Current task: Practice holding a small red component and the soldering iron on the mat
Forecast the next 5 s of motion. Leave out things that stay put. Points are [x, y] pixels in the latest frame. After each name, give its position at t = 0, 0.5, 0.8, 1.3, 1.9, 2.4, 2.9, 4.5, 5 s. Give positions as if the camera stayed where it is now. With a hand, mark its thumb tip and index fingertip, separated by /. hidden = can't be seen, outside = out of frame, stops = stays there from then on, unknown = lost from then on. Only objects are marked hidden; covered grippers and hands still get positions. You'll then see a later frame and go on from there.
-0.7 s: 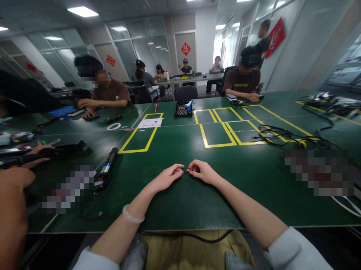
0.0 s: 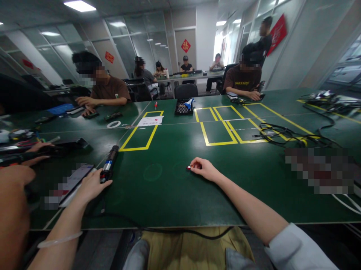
black corded soldering iron: [109, 165] [123, 161] [149, 156] [181, 152] [185, 154] [186, 153] [185, 152] [112, 166] [112, 166]
left hand: [111, 179]/[106, 171] [127, 176]/[120, 166] [152, 172]/[147, 161] [184, 170]/[182, 157] [188, 171]/[186, 157] [189, 169]/[185, 158] [188, 168]/[183, 155] [130, 169]/[128, 169] [192, 165]/[194, 158]

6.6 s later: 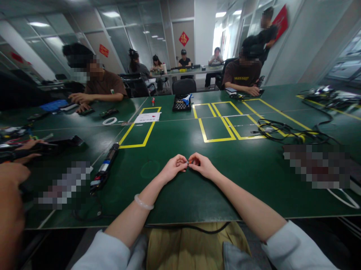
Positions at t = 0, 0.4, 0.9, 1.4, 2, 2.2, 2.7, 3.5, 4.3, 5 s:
black corded soldering iron: [105, 165] [105, 165] [105, 165] [107, 163] [149, 153] [172, 150] [185, 151] [174, 153] [104, 165] [103, 167]
left hand: [188, 165]/[186, 162] [182, 163]/[182, 158] [117, 171]/[107, 164] [113, 177]/[106, 173] [156, 168]/[150, 161] [176, 168]/[172, 158] [187, 170]/[185, 155] [175, 168]/[171, 154] [108, 178]/[99, 170] [155, 163]/[157, 162]

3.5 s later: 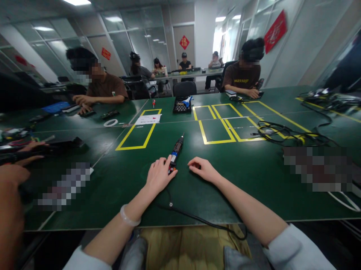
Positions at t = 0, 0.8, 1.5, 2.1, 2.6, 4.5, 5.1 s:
black corded soldering iron: [174, 154] [105, 167] [104, 168] [104, 168] [104, 168] [131, 158] [184, 153]
left hand: [176, 170]/[171, 156] [109, 180]/[100, 171] [155, 165]/[158, 164] [187, 164]/[189, 159] [188, 165]/[187, 165] [138, 173]/[131, 166] [186, 170]/[183, 158]

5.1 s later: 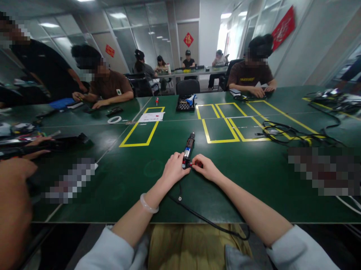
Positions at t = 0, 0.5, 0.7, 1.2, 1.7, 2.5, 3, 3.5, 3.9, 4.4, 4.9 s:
black corded soldering iron: [188, 151] [190, 150] [190, 150] [178, 153] [122, 161] [110, 164] stops
left hand: [189, 168]/[186, 156] [191, 169]/[187, 155] [192, 166]/[187, 154] [177, 167]/[174, 154] [124, 175]/[117, 165] [138, 165]/[137, 163] [192, 164]/[193, 154] [193, 166]/[191, 163] stops

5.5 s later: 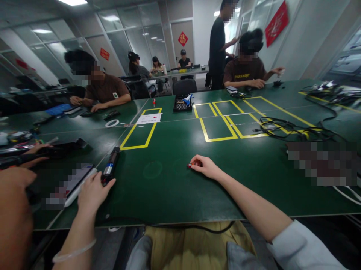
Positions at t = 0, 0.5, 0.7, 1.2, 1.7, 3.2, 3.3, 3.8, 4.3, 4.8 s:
black corded soldering iron: [109, 167] [115, 165] [130, 160] [177, 152] [188, 152] [107, 167] stops
left hand: [114, 178]/[103, 172] [121, 179]/[111, 173] [134, 175]/[126, 167] [180, 169]/[176, 157] [188, 170]/[186, 155] [108, 180]/[104, 172] [109, 180]/[102, 172] [136, 163]/[136, 162] [193, 161]/[193, 151] [192, 163]/[191, 163]

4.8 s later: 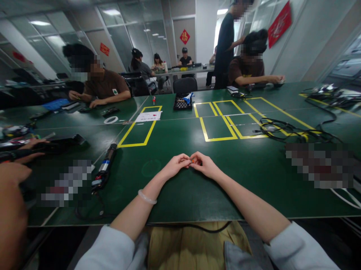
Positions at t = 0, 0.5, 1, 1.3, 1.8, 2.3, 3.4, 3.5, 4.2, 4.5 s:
black corded soldering iron: [105, 165] [105, 165] [105, 165] [105, 165] [105, 165] [105, 165] [109, 163] [115, 162] [187, 150] [191, 150]
left hand: [192, 162]/[190, 162] [191, 165]/[189, 161] [190, 165]/[189, 161] [188, 165]/[189, 161] [188, 166]/[189, 162] [190, 165]/[191, 159] [114, 178]/[108, 167] [120, 177]/[113, 166] [188, 168]/[186, 151] [190, 168]/[188, 151]

